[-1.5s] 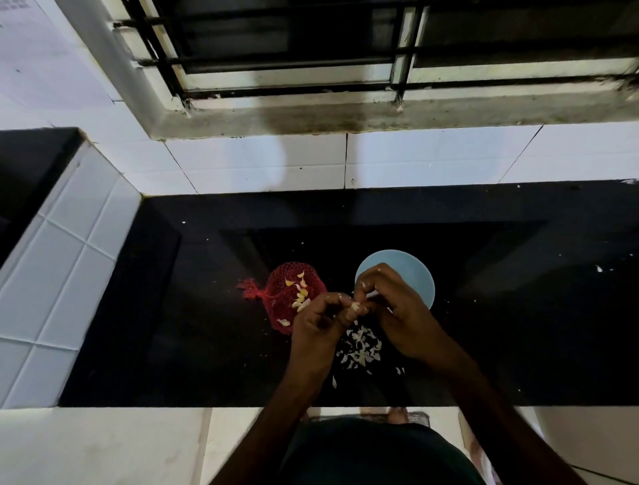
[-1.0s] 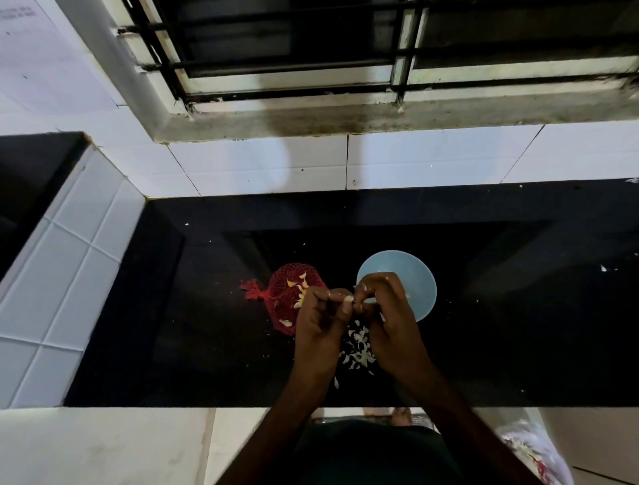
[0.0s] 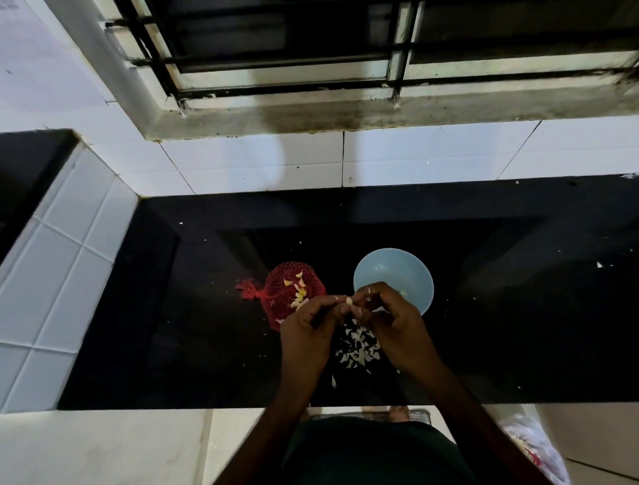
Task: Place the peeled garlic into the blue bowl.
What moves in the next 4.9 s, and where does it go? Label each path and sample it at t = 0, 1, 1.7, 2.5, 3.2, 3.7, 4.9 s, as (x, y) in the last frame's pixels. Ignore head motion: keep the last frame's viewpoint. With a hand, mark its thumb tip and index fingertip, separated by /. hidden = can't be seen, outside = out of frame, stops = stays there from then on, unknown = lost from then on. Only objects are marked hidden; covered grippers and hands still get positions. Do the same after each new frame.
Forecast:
small garlic clove: (349, 301) (352, 298) (356, 311) (349, 310) (356, 313) (358, 315) (341, 307)
left hand: (341, 308)/(344, 298) (345, 305)/(349, 297) (351, 306)/(357, 320) (342, 299)/(354, 320) (350, 303)/(363, 325) (350, 306)/(357, 328) (335, 306)/(349, 319)
right hand: (354, 309)/(355, 303) (368, 299)/(363, 294) (359, 310)/(361, 307) (358, 302)/(363, 308) (353, 308)/(359, 315) (358, 317)/(363, 317) (362, 314)/(367, 309)

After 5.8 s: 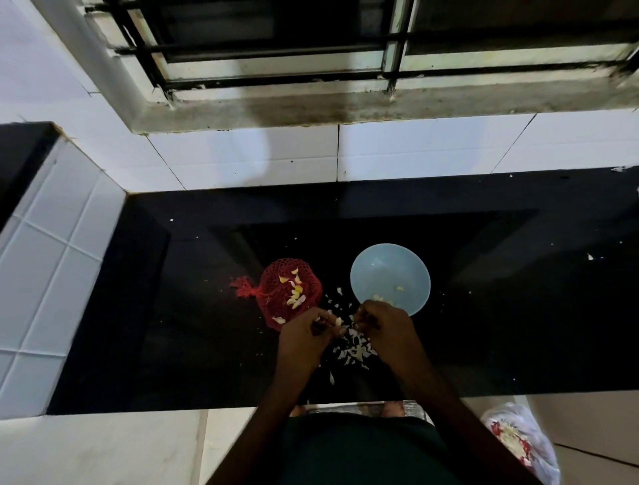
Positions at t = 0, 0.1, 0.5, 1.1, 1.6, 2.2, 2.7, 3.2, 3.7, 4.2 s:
small garlic clove: (338, 321) (339, 322) (345, 326) (361, 325) (391, 284) (371, 276) stops
pale garlic clove: (279, 320) (279, 320) (279, 320) (279, 320) (279, 320) (279, 320) (279, 320) (279, 320) (275, 309) (315, 321)
left hand: (341, 331)/(337, 323) (340, 331)/(338, 323) (346, 331)/(348, 329) (353, 320)/(350, 329) (356, 320)/(351, 324) (346, 329)/(349, 323) (328, 339)/(333, 325) (277, 330)/(277, 331) (273, 329)/(275, 330) (305, 329)/(306, 327)
right hand: (360, 328)/(358, 323) (371, 328)/(355, 319) (358, 329)/(352, 326) (368, 333)/(367, 324) (399, 293)/(393, 286) (381, 336)/(370, 327) (344, 331)/(341, 330) (277, 312)/(276, 306) (274, 317)/(268, 303) (312, 318)/(317, 314)

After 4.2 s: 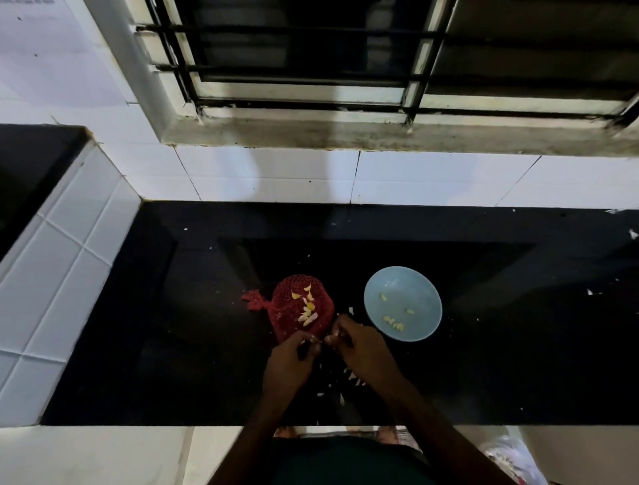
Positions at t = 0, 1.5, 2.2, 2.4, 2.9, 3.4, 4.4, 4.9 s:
pale garlic clove: (329, 339) hidden hidden hidden (355, 336) (365, 324) (380, 318) (372, 319)
left hand: (318, 347)/(319, 345) (331, 363)/(326, 351) (320, 365)/(317, 350) (319, 368)/(320, 358) (348, 346)/(349, 333) (362, 324)/(364, 326) (378, 320)/(376, 320) (366, 323)/(368, 320)
right hand: (327, 336)/(333, 332) (345, 373)/(352, 374) (328, 350)/(331, 355) (323, 354)/(329, 356) (357, 324)/(347, 347) (377, 317)/(375, 315) (382, 315)/(383, 317) (378, 318)/(386, 307)

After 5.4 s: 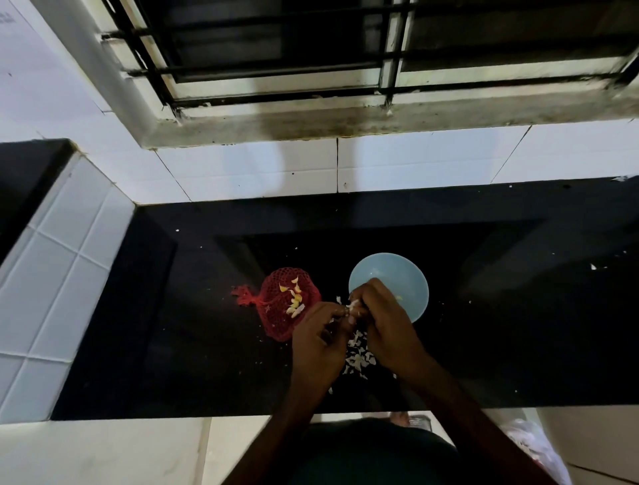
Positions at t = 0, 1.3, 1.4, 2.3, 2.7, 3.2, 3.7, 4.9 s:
pale garlic clove: (352, 306) (354, 305) (353, 306) (341, 310) (351, 314) (348, 305) (344, 308) (330, 321)
left hand: (351, 315)/(353, 314) (347, 309)/(349, 305) (346, 309)/(350, 308) (343, 313)/(342, 311) (351, 316)/(358, 321) (343, 306)/(348, 321) (339, 309)/(346, 310) (329, 323)/(331, 321)
right hand: (362, 310)/(351, 302) (370, 309)/(356, 304) (369, 311)/(354, 303) (350, 316)/(352, 303) (362, 319)/(352, 316) (351, 315)/(345, 307) (357, 307)/(352, 305) (356, 325)/(355, 327)

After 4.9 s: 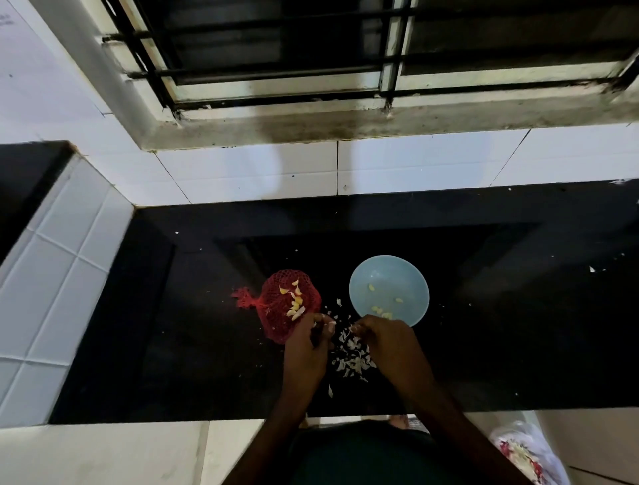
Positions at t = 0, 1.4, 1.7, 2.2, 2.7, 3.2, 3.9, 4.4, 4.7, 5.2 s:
pale garlic clove: (332, 324) (391, 306) hidden hidden hidden hidden hidden hidden hidden hidden
pale garlic clove: hidden hidden hidden hidden (286, 304) (309, 309) (331, 337) hidden hidden hidden
left hand: (330, 326)/(332, 323) (332, 335)/(335, 327) (294, 335)/(297, 332) (279, 333)/(281, 331) (273, 330)/(275, 330) (300, 326)/(298, 318) (300, 329)/(297, 318) (304, 354)/(307, 346) (304, 355)/(307, 345) (298, 358)/(301, 349)
right hand: (357, 327)/(356, 330) (391, 309)/(390, 309) (320, 311)/(316, 306) (287, 313)/(285, 303) (289, 305)/(285, 303) (305, 321)/(310, 311) (332, 339)/(335, 341) (316, 360)/(318, 357) (311, 353)/(315, 349) (319, 372)/(319, 368)

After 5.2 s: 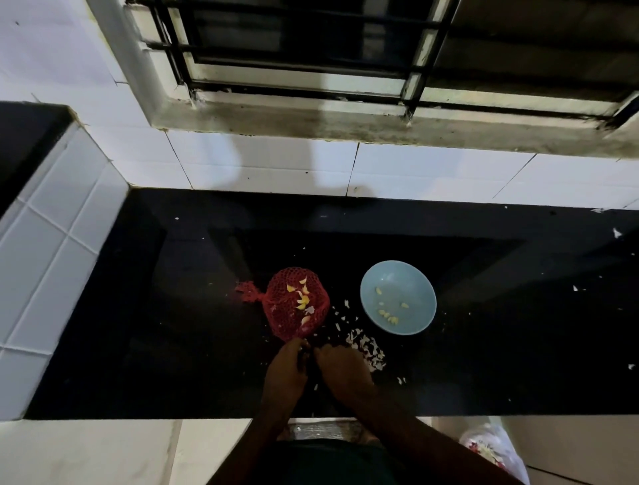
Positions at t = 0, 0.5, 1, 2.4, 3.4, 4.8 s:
pale garlic clove: hidden (336, 340) (362, 325) (372, 311) (371, 306) (361, 299)
left hand: (305, 358)/(309, 349) (321, 355)/(324, 338) (356, 326)/(360, 324) (378, 320)/(368, 312) (371, 314)/(373, 303) (358, 304)/(360, 299)
right hand: (325, 373)/(326, 369) (340, 324)/(340, 357) (368, 323)/(366, 329) (382, 310)/(380, 306) (383, 300)/(381, 299) (373, 297)/(370, 293)

